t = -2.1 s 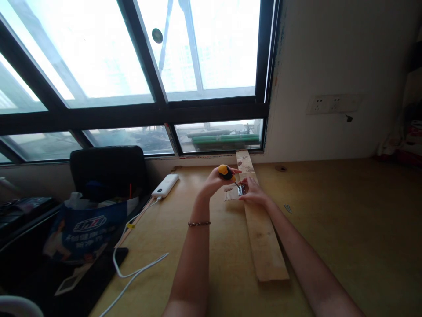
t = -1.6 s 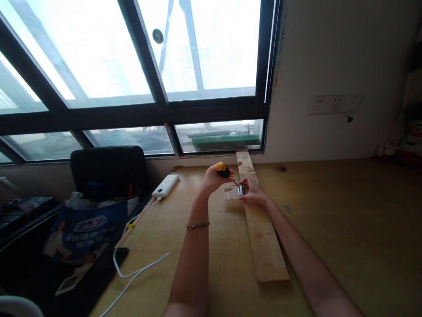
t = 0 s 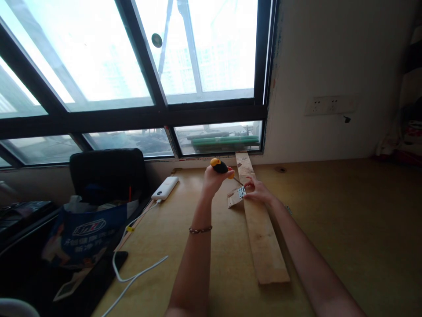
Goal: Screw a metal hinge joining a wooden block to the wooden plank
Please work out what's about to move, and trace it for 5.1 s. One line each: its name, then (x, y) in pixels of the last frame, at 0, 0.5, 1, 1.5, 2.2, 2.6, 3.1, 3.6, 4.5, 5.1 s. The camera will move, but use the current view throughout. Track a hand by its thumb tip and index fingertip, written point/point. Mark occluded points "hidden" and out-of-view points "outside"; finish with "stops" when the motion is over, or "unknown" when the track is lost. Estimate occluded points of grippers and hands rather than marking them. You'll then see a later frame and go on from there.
yellow and black screwdriver: (224, 171) (225, 171) (226, 171) (231, 168) (233, 169) (231, 169) (225, 170) (228, 171) (232, 172) (209, 186)
left hand: (233, 172)/(231, 169) (235, 173)/(232, 171) (235, 172)/(233, 171) (239, 171)/(231, 165) (243, 173)/(233, 163) (239, 173)/(229, 162) (236, 170)/(222, 164) unknown
right hand: (244, 197)/(245, 178) (244, 196)/(245, 178) (245, 197)/(245, 178) (244, 196)/(245, 178) (245, 197)/(245, 178) (244, 197)/(245, 178) (244, 197)/(245, 178) (244, 197)/(245, 178) (244, 197)/(245, 178) (252, 196)/(253, 182)

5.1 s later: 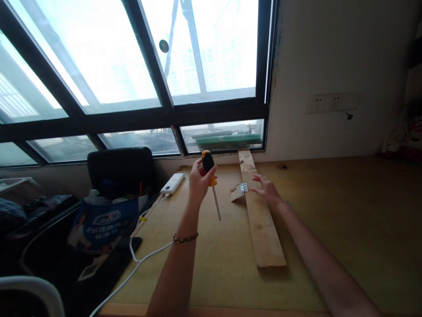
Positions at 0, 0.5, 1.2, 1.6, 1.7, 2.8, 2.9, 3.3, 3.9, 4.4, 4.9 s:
yellow and black screwdriver: (212, 179) (216, 215) (217, 214) (215, 215) (215, 215) (212, 209) stops
left hand: (215, 168)/(206, 161) (219, 201)/(214, 200) (219, 203)/(213, 199) (218, 203)/(209, 196) (217, 202)/(209, 197) (238, 201)/(234, 188) (240, 202)/(236, 187) (238, 199)/(232, 186) (236, 194)/(231, 185) (237, 194)/(238, 192) (236, 193)/(239, 191)
right hand: (252, 190)/(253, 177) (282, 200)/(284, 206) (287, 203)/(289, 202) (286, 204)/(286, 202) (286, 203)/(285, 203) (287, 196)/(285, 197) (286, 196)/(285, 195) (279, 197)/(277, 196) (278, 197)/(278, 198) (272, 196)/(272, 195) (242, 186)/(242, 185)

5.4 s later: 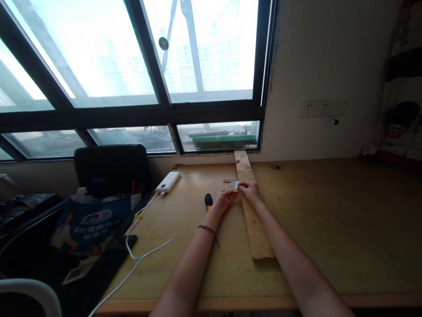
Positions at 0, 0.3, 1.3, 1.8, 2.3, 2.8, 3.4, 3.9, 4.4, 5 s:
yellow and black screwdriver: (209, 206) (209, 206) (209, 206) (209, 206) (209, 206) (209, 206) (209, 206) (209, 206) (209, 206) (204, 192)
left hand: (233, 192)/(235, 189) (232, 192)/(234, 189) (232, 191)/(235, 188) (232, 191)/(235, 187) (233, 191)/(235, 189) (233, 192)/(235, 189) (233, 193)/(235, 189) (233, 193)/(234, 191) (222, 182)/(216, 179) (208, 192)/(207, 190)
right hand: (239, 186)/(238, 185) (239, 186)/(238, 185) (279, 193)/(280, 193) (278, 194)/(278, 193) (258, 188)/(257, 186) (244, 185)/(243, 184) (243, 187)/(242, 186) (237, 195)/(238, 174) (236, 195)/(238, 180) (236, 195)/(238, 179)

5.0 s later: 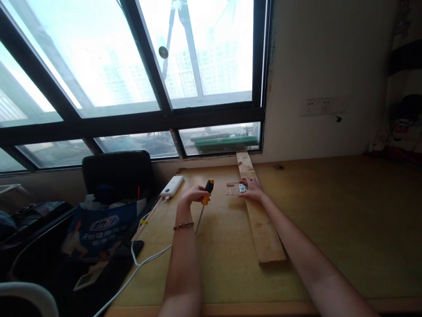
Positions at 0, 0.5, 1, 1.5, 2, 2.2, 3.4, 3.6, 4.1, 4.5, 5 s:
yellow and black screwdriver: (206, 197) (212, 166) (222, 170) (225, 169) (231, 168) (230, 168) (224, 167) (224, 167) (233, 169) (239, 166) (229, 170)
left hand: (212, 195)/(210, 193) (217, 161)/(215, 160) (227, 162)/(224, 167) (231, 164)/(228, 168) (242, 168)/(236, 167) (242, 170)/(235, 166) (232, 170)/(227, 166) (232, 168)/(227, 168) (242, 174)/(238, 169) (245, 173)/(239, 166) (241, 169)/(235, 168)

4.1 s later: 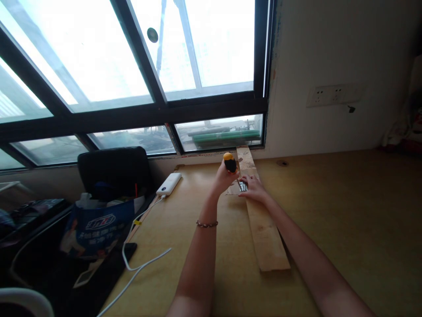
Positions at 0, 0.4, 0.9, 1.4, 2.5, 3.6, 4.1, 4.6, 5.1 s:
yellow and black screwdriver: (231, 166) (238, 164) (227, 168) (226, 168) (224, 171) (219, 172) (205, 166) (219, 165) (226, 165)
left hand: (241, 172)/(237, 167) (245, 172)/(238, 164) (240, 167)/(233, 165) (234, 172)/(228, 169) (229, 175)/(226, 165) (223, 174)/(220, 167) (209, 161)/(205, 159) (223, 163)/(218, 159) (230, 165)/(225, 161)
right hand: (239, 196)/(240, 180) (239, 196)/(240, 179) (239, 196)/(239, 180) (240, 196)/(240, 180) (239, 196)/(240, 180) (239, 196)/(240, 180) (240, 196)/(240, 180) (246, 192)/(250, 173) (248, 189)/(249, 176)

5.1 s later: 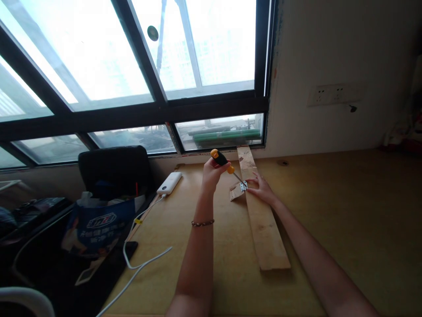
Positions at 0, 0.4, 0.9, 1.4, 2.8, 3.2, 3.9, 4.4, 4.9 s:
yellow and black screwdriver: (226, 165) (229, 165) (230, 165) (232, 166) (234, 168) (235, 168) (232, 167) (228, 166) (227, 169)
left hand: (231, 164)/(226, 161) (234, 165)/(228, 161) (236, 167)/(231, 162) (237, 169)/(231, 163) (244, 172)/(234, 157) (244, 174)/(235, 158) (242, 171)/(230, 156) (238, 169)/(225, 158) (235, 172)/(226, 159)

